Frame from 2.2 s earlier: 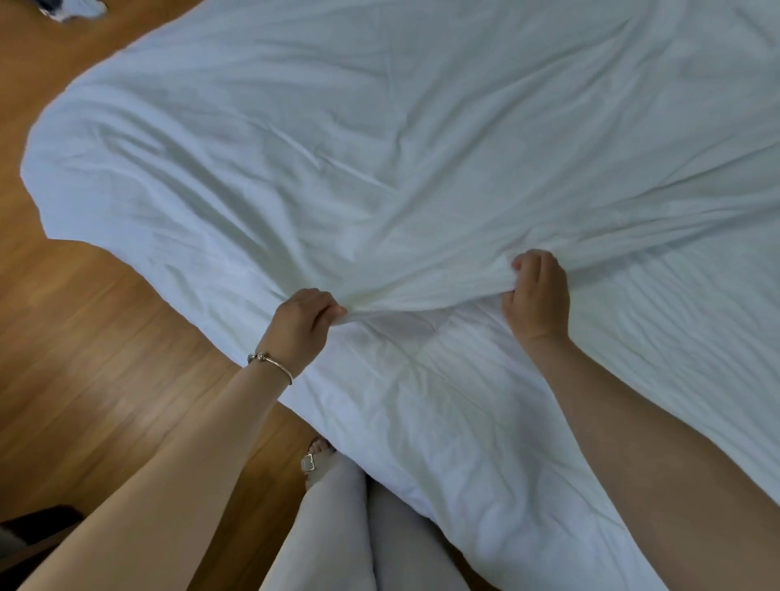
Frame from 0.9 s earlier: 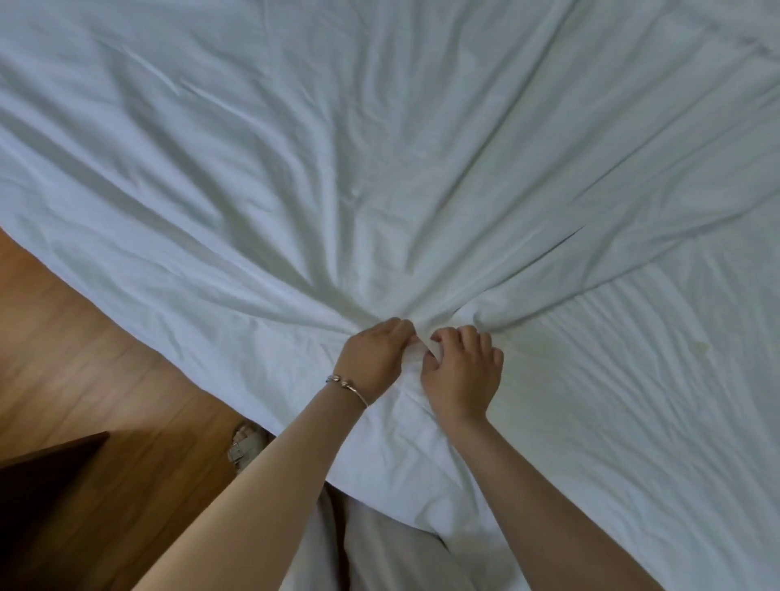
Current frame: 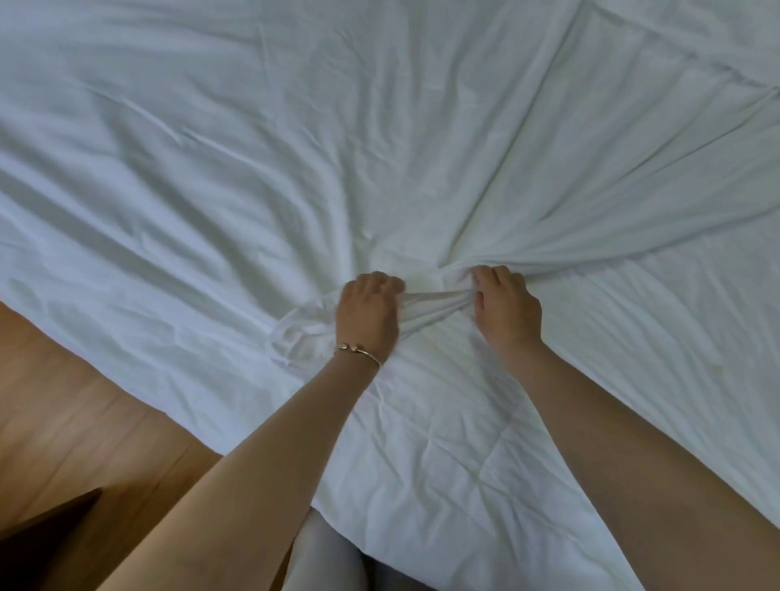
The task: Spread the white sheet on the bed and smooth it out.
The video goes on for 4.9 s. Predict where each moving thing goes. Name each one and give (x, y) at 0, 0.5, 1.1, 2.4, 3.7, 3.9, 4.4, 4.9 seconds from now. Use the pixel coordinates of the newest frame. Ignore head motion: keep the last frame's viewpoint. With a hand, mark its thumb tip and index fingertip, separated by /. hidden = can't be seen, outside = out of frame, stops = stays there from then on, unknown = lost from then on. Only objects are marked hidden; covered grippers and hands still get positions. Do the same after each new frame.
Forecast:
white bed sheet: (353, 146) (398, 148) (450, 178) (506, 200) (567, 215) (581, 220) (611, 247) (693, 298)
left hand: (383, 313)/(395, 293) (486, 250)/(478, 260) (524, 338)/(507, 342) (486, 366)/(486, 378) (618, 340)/(611, 308) (638, 364)/(638, 362) (693, 403)/(687, 411) (771, 548)/(733, 491)
right hand: (488, 302)/(484, 286) (513, 274)/(514, 260) (589, 359)/(586, 350) (673, 340)/(673, 325) (658, 322)/(640, 316) (678, 357)/(672, 354) (759, 416)/(744, 407) outside

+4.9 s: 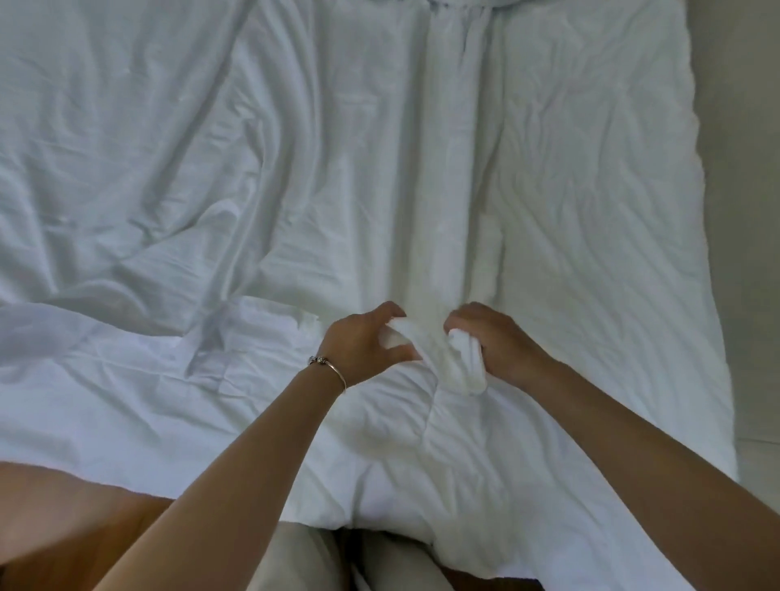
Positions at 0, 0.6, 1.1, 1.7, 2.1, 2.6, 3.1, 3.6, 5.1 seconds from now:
white bed sheet: (244, 158) (285, 230) (345, 255) (439, 263) (457, 247) (529, 280) (631, 315) (623, 455) (567, 298)
left hand: (419, 348)/(400, 316) (403, 489)/(416, 410) (496, 453)/(486, 482) (531, 369)/(538, 336) (527, 415)/(572, 352) (630, 458)/(654, 463) (677, 494)/(676, 455) (703, 526)/(717, 511) (641, 419)/(659, 388)
right hand: (464, 337)/(453, 338) (511, 497)/(482, 472) (510, 419)/(515, 403) (588, 414)/(635, 367) (586, 395)/(605, 384) (645, 519)/(649, 520) outside outside (667, 452)/(691, 436)

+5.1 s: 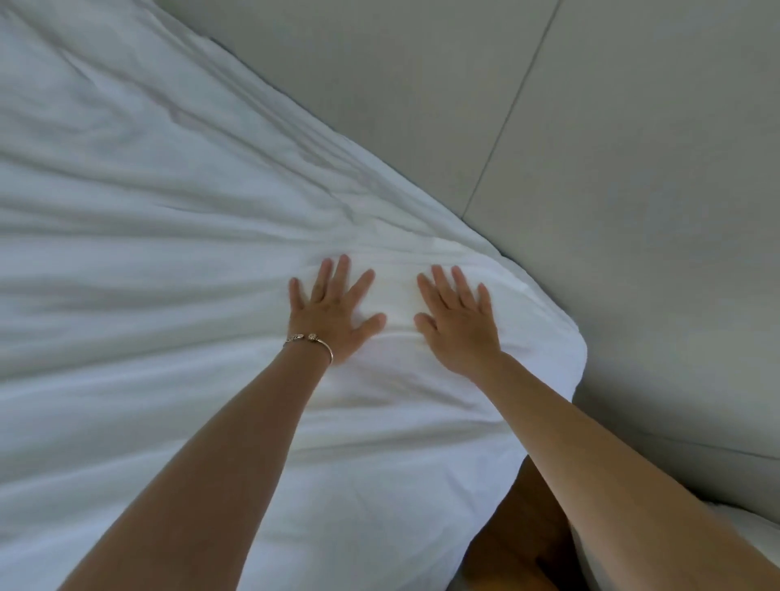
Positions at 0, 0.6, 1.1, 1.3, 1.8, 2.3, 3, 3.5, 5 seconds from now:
white bed sheet: (195, 329) (15, 189) (23, 131) (29, 84) (197, 210) (237, 208) (139, 289) (127, 492) outside
left hand: (381, 314)/(368, 269) (217, 166)/(230, 117) (209, 178)/(210, 163) (226, 98)/(225, 93) (256, 116)/(251, 109) (270, 98)/(267, 94) (280, 232)/(261, 201) (288, 466)/(269, 424) outside
right hand: (421, 312)/(423, 274) (253, 183)/(268, 147) (238, 168)/(250, 161) (265, 127)/(281, 126) (330, 170)/(353, 188) (356, 176)/(360, 187) (310, 262)/(314, 231) (316, 443)/(304, 405) outside

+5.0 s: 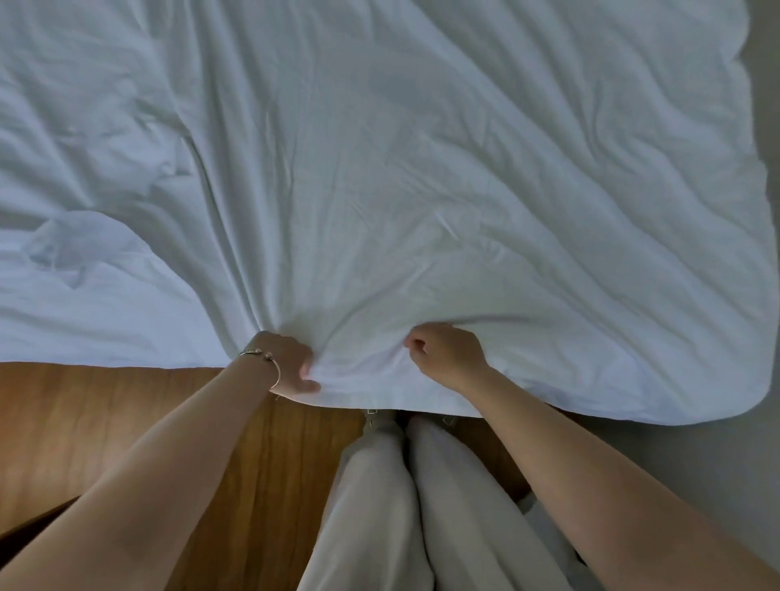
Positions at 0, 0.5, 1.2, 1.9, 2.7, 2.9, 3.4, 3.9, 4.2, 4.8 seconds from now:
white bed sheet: (353, 183) (376, 186) (447, 215) (469, 135) outside outside outside outside outside outside
left hand: (320, 387)/(305, 370) (413, 337)/(389, 342) (489, 375)/(491, 368) (553, 250)/(521, 245) outside outside outside outside outside outside
right hand: (413, 345)/(407, 350) (455, 335)/(453, 333) (535, 381)/(537, 381) (598, 258)/(590, 236) (715, 3)/outside outside outside outside outside outside

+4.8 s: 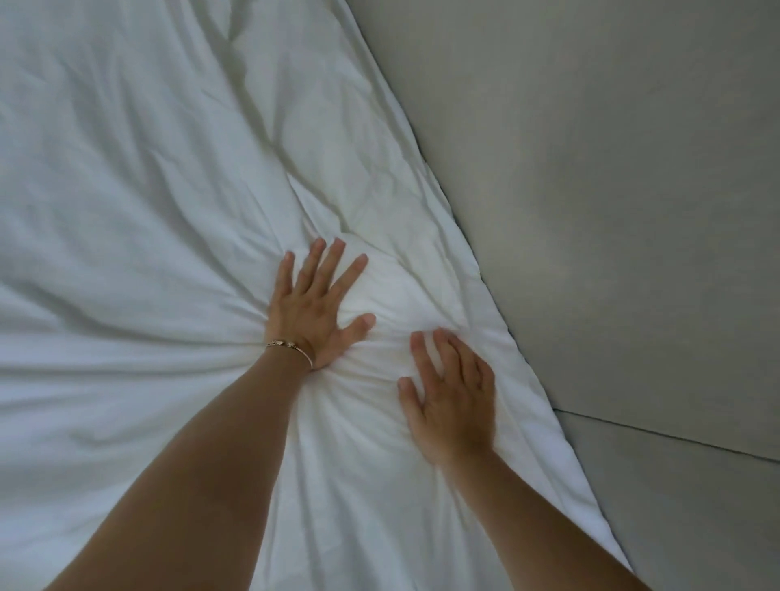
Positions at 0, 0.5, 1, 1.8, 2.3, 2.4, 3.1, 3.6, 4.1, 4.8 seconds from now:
white bed sheet: (207, 292) (147, 210) (61, 230) (75, 184) (97, 149) (91, 142) (122, 145) (105, 146) (126, 155) (145, 214)
left hand: (369, 312)/(356, 252) (369, 324)/(356, 265) (234, 186)/(208, 147) (267, 123)/(227, 82) (296, 117)/(252, 90) (298, 122)/(254, 86) (315, 119)/(280, 79) (279, 114)/(278, 83) (344, 166)/(290, 115) (364, 250)/(319, 192)
right hand: (406, 380)/(419, 338) (302, 206)/(315, 178) (251, 183)/(266, 180) (327, 121)/(355, 120) (208, 29)/(245, 39) (231, 33)/(251, 34) (326, 30)/(346, 17) (310, 138)/(339, 134) (382, 151)/(406, 138) (414, 300)/(438, 302)

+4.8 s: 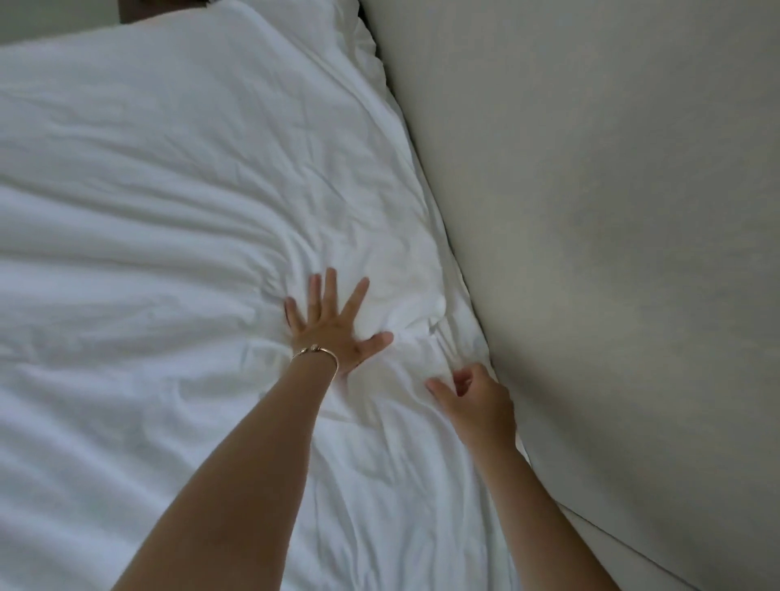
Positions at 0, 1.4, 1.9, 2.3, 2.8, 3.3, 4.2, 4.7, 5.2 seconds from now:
white bed sheet: (225, 292) (241, 156) (231, 154) (242, 158) (242, 161) (242, 195) (177, 380) (232, 438) outside
left hand: (391, 332)/(360, 278) (348, 157)/(325, 121) (345, 161)/(324, 126) (345, 160)/(323, 127) (345, 161)/(324, 127) (342, 154)/(324, 123) (306, 465)/(223, 401) (312, 478)/(237, 400) outside
right hand: (428, 382)/(448, 386) (345, 85)/(354, 66) (309, 53)/(342, 13) (347, 64)/(362, 5) (319, 81)/(309, 55) (347, 210)/(358, 180) (323, 505)/(329, 405) (334, 500)/(331, 407) outside

